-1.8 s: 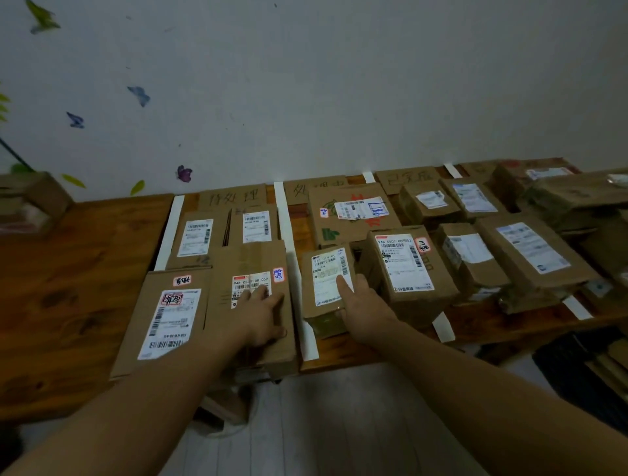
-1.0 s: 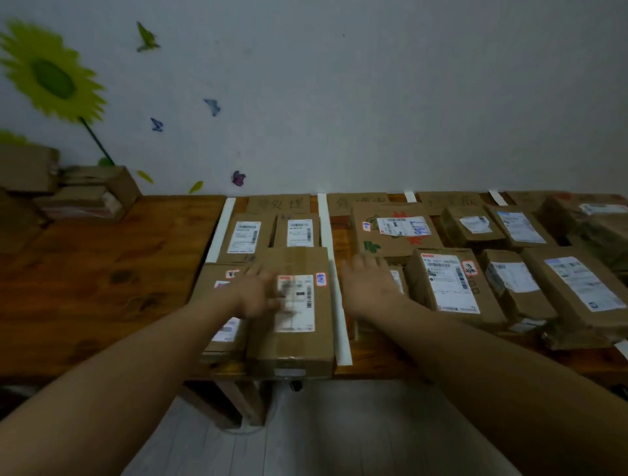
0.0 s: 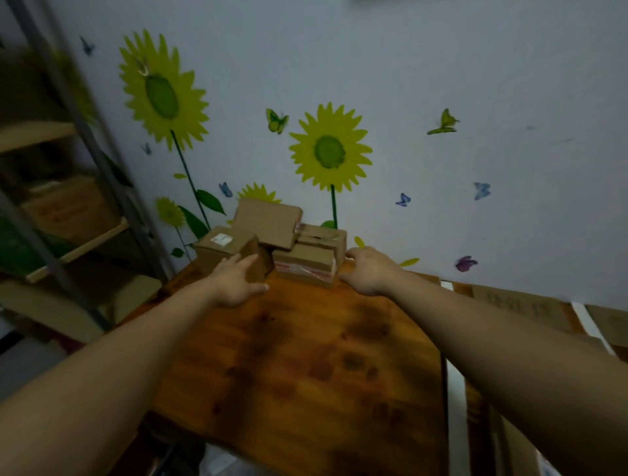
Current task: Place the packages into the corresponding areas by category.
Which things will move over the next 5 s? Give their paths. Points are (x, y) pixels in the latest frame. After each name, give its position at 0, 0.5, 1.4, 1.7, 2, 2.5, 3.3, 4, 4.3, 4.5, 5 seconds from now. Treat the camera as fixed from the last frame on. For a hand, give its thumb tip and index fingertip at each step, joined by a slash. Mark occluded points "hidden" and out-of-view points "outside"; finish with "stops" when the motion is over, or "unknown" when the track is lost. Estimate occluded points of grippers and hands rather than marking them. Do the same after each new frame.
cardboard box with red-and-blue sticker beside its label: (228, 252) (242, 269) (263, 311) (296, 275) (331, 260) (462, 309) outside outside outside outside outside
left hand: (271, 282)/(255, 250) (216, 251)/(207, 229) (206, 262)/(207, 277) (229, 292)/(230, 272) (265, 305)/(261, 276) (388, 350)/(384, 308) outside outside outside outside outside
right hand: (333, 270)/(344, 253) (255, 253)/(264, 245) (231, 260)/(239, 277) (259, 299)/(278, 286) (304, 310)/(331, 296) (435, 415)/(478, 391) unknown

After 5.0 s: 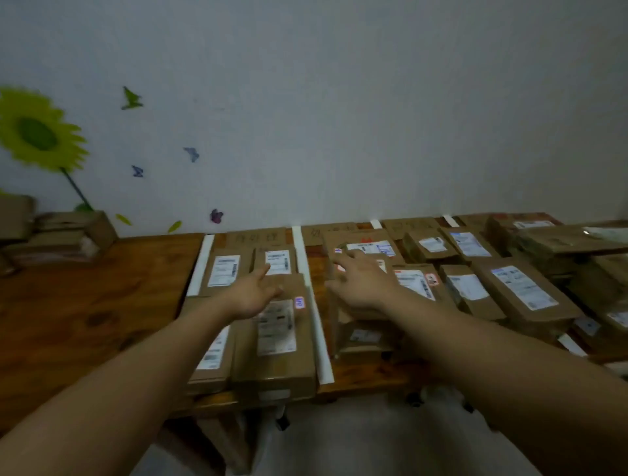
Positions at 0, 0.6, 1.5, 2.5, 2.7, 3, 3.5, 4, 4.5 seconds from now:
flat cardboard box with red-stamped label: (15, 217) (15, 217) outside (19, 226) (14, 220) (20, 201) (48, 231) (109, 268) (197, 323)
left hand: (282, 282)/(270, 260) outside outside outside outside outside outside (20, 293)/(39, 251) (145, 366)/(155, 317)
right hand: (323, 279)/(330, 254) (36, 259)/(69, 235) outside/(5, 191) outside outside outside/(3, 187) outside/(15, 208) (11, 302)/(66, 269) (150, 378)/(199, 323)

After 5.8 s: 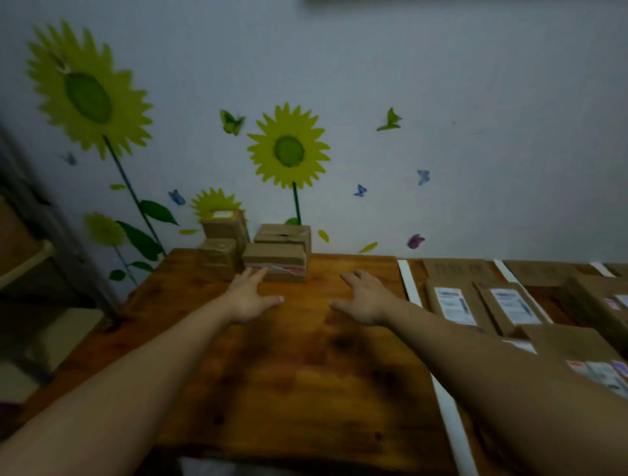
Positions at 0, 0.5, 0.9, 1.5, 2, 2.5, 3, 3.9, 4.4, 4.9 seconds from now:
narrow cardboard box with red-and-white tape: (275, 261) (275, 261) (274, 256) (269, 270) (265, 231) (324, 264) (510, 341) (520, 293) (505, 288) (516, 316)
left hand: (285, 294)/(264, 263) (246, 256)/(233, 237) (263, 256)/(252, 246) (239, 257)/(236, 266) (224, 241)/(216, 222) (279, 248)/(277, 227) (493, 306)/(453, 281) (503, 284)/(497, 274) (514, 280)/(485, 265) (519, 310)/(492, 286)
right hand: (326, 299)/(342, 270) (277, 259)/(291, 242) (284, 261)/(291, 250) (288, 255)/(297, 260) (285, 235)/(296, 227) (331, 270)/(372, 244) (568, 391)/(597, 373) (576, 280)/(585, 277) (550, 284)/(555, 285) (556, 314)/(568, 296)

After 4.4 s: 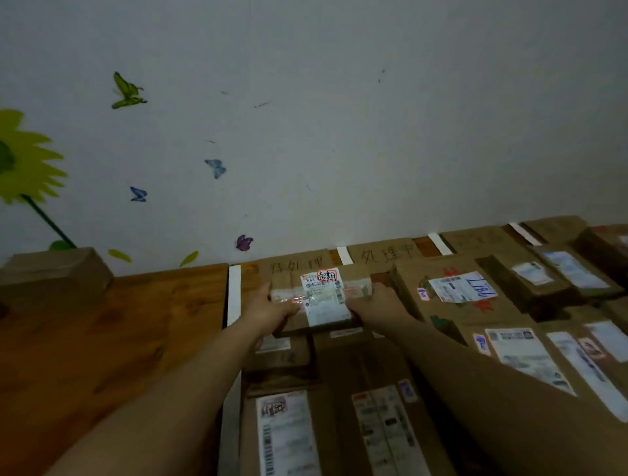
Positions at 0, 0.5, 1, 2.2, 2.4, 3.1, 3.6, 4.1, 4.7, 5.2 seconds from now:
narrow cardboard box with red-and-white tape: (320, 298) (345, 320) (339, 312) stops
left hand: (301, 306)/(281, 284) (320, 333)/(301, 302) (161, 344)/(137, 314) outside outside outside outside outside outside outside
right hand: (347, 298)/(357, 295) (365, 324)/(385, 293) (226, 319)/(243, 297) outside outside outside outside outside unknown

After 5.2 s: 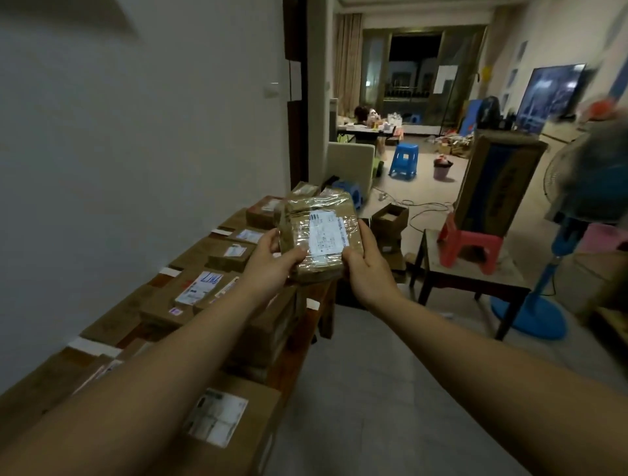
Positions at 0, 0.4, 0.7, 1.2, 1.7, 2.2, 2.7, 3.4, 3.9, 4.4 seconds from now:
small box wrapped in shiny clear tape: (319, 236) (344, 191) (321, 181) (274, 181) (307, 199) (323, 209) (328, 214) hidden hidden hidden
left hand: (303, 247)/(281, 223) (330, 198)/(309, 186) (307, 188)/(287, 178) (265, 187)/(244, 182) (312, 215)/(285, 208) (327, 225)/(299, 223) (301, 215)/(272, 213) (185, 422)/outside unknown
right hand: (344, 244)/(351, 211) (352, 200)/(358, 175) (328, 198)/(325, 172) (283, 192)/(274, 170) (314, 213)/(299, 195) (329, 219)/(306, 206) (304, 215)/(283, 206) (203, 337)/(146, 324) outside unknown

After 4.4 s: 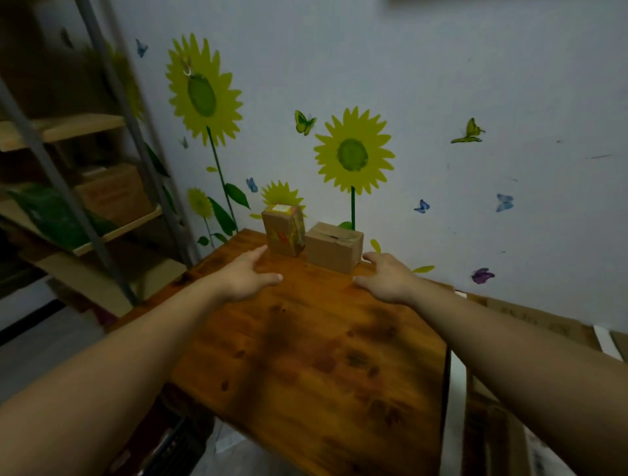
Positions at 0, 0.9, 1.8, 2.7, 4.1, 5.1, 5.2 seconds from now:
cardboard box with blue-marked label: (334, 246) (334, 247) (335, 241) (408, 221) hidden outside outside
left hand: (284, 271)/(267, 240) (320, 237)/(316, 222) (304, 230)/(306, 227) (349, 203)/(344, 200) unknown
right hand: (349, 275)/(363, 251) (340, 245)/(353, 235) (340, 233)/(350, 235) (393, 216)/(442, 210) unknown

